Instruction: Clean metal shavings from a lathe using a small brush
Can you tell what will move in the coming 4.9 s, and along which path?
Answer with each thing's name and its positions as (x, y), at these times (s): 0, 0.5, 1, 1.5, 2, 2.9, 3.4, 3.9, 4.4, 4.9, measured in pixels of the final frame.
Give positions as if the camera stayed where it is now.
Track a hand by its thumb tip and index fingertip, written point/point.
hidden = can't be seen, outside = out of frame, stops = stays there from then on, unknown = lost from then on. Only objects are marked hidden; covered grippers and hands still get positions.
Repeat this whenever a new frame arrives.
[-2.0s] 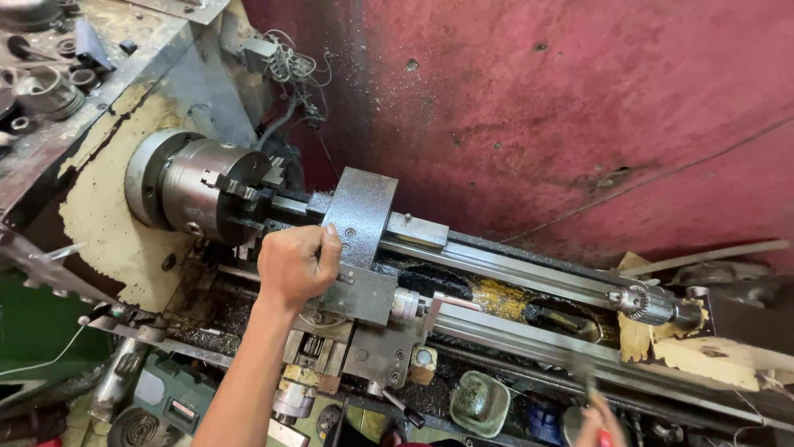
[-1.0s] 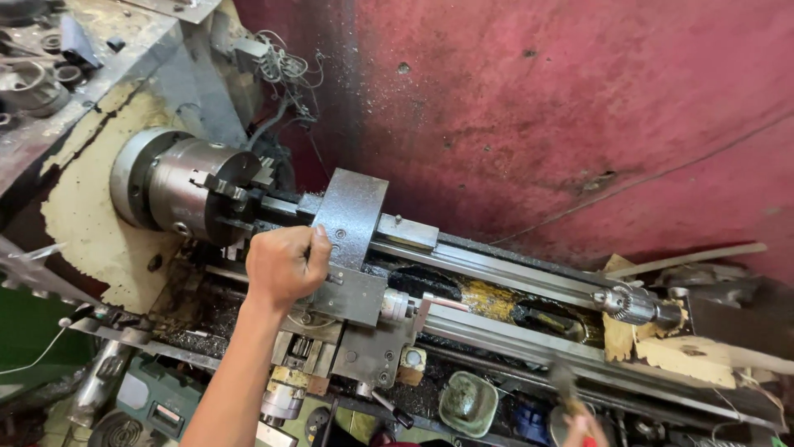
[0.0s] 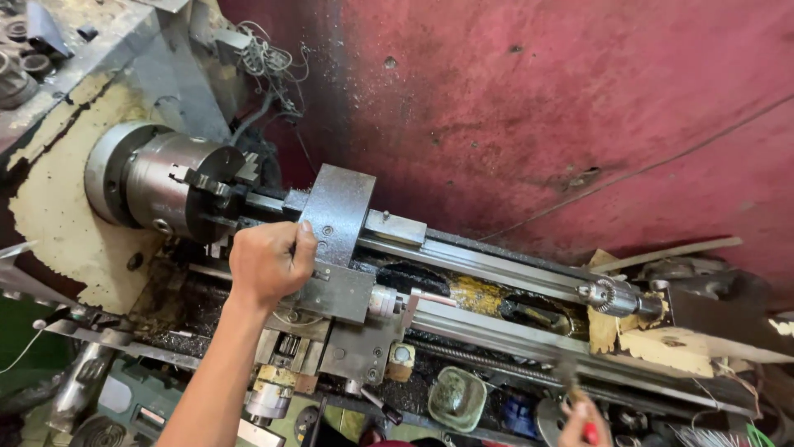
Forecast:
small red-handled brush: (577, 401) (443, 353) (585, 394) (445, 352) (447, 357) (451, 366) (456, 375) (448, 371) (445, 362) (450, 363)
right hand: (588, 401)/(585, 392) (448, 358)/(442, 345) (572, 400)/(584, 382) (452, 356)/(447, 346) unknown

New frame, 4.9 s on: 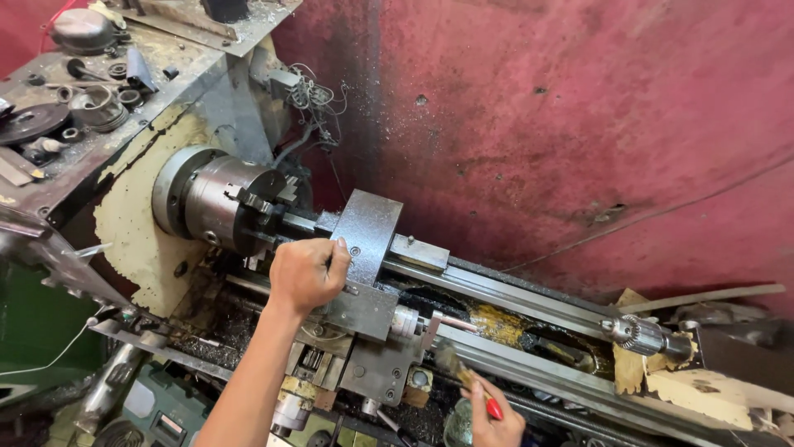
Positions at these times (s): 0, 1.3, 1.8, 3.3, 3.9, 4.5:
small red-handled brush: (471, 384) (467, 380) (480, 375) (589, 409) (475, 373) (554, 403)
right hand: (472, 388)/(471, 372) (470, 386)/(471, 377) (479, 379)/(477, 369) (589, 406)/(593, 404) (481, 381)/(478, 367) (555, 405)/(554, 393)

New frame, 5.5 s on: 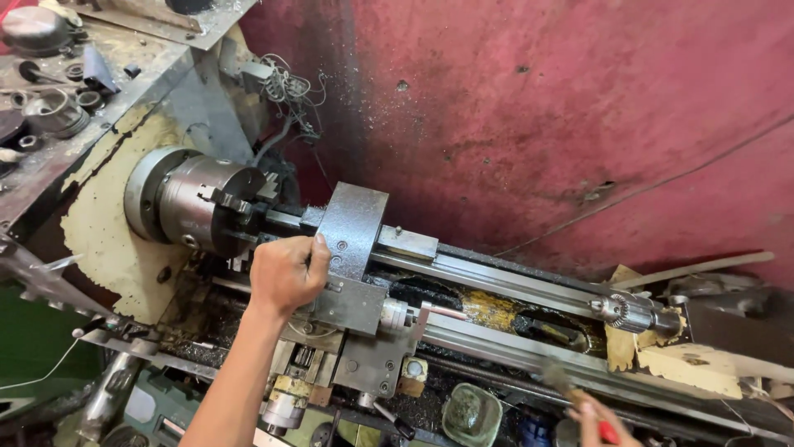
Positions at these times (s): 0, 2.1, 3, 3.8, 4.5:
small red-handled brush: (579, 400) (504, 388) (529, 403) (570, 412) (427, 386)
right hand: (586, 404)/(583, 392) (503, 399)/(502, 379) (528, 411)/(533, 392) (560, 415)/(566, 405) (426, 394)/(433, 375)

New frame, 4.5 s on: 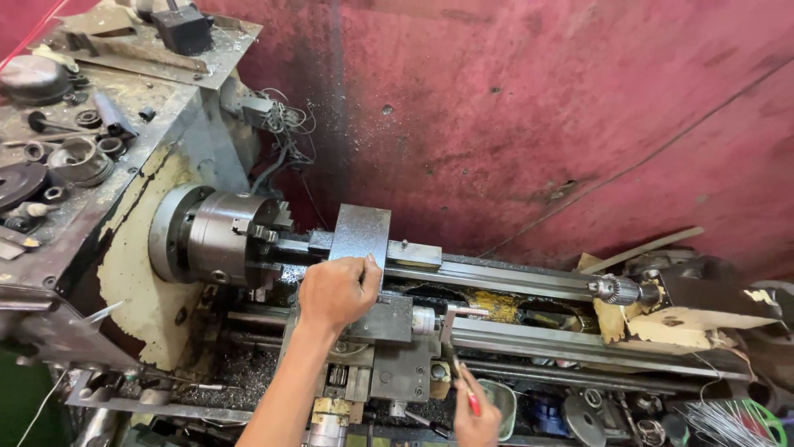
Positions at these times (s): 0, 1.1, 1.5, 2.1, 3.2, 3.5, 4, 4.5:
small red-handled brush: (462, 379) (485, 372) (576, 371) (488, 369) (538, 382) (554, 380) (485, 375) (564, 371)
right hand: (462, 386)/(464, 368) (483, 389)/(484, 365) (570, 382)/(576, 371) (486, 386)/(488, 366) (538, 389)/(540, 374) (552, 385)/(557, 373) (483, 386)/(482, 365) (561, 379)/(566, 365)

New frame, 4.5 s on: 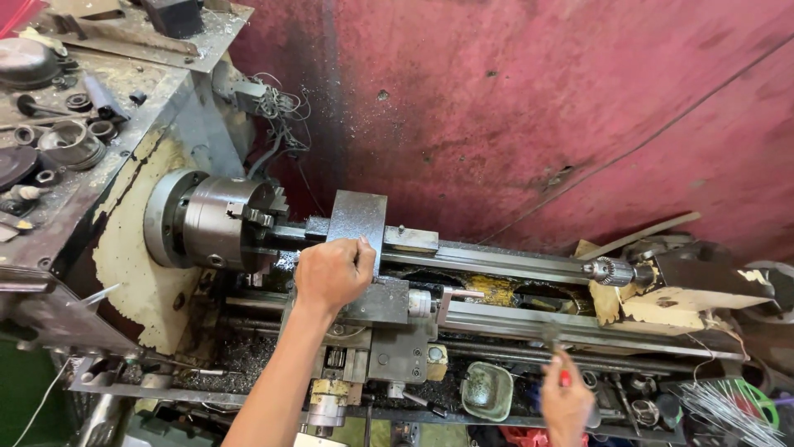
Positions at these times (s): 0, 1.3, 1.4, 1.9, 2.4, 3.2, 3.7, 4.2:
small red-handled brush: (558, 355) (496, 347) (460, 350) (604, 350) (459, 354) (614, 358) (512, 355) (615, 361)
right hand: (555, 363)/(561, 349) (496, 351)/(493, 339) (463, 354)/(458, 339) (596, 354)/(600, 348) (462, 356)/(457, 339) (609, 362)/(607, 368) (516, 375)/(512, 354) (609, 366)/(610, 371)

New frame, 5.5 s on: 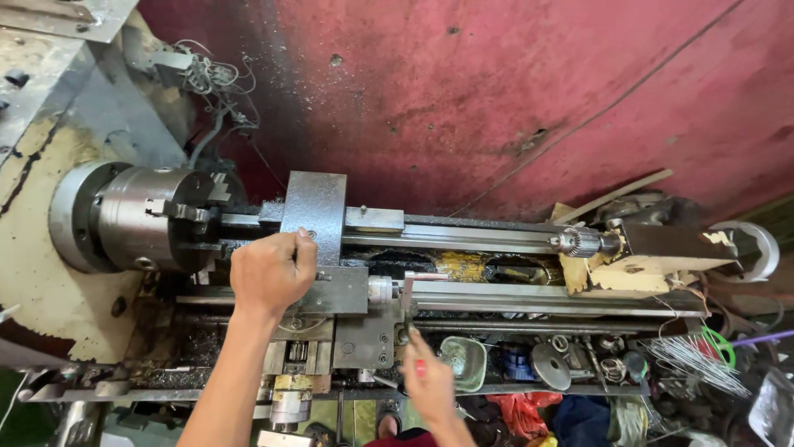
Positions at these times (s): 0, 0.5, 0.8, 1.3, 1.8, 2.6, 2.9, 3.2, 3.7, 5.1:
small red-handled brush: (414, 344) (554, 338) (593, 338) (429, 343) (572, 309) (531, 309) (545, 301) (439, 303) (561, 306) (494, 303)
right hand: (420, 349)/(421, 330) (557, 351)/(556, 346) (589, 344)/(590, 348) (431, 349)/(427, 341) (564, 313)/(570, 313) (536, 300)/(526, 321) (544, 298)/(548, 310) (437, 297)/(432, 308) (556, 306)/(557, 316) (492, 299)/(497, 299)

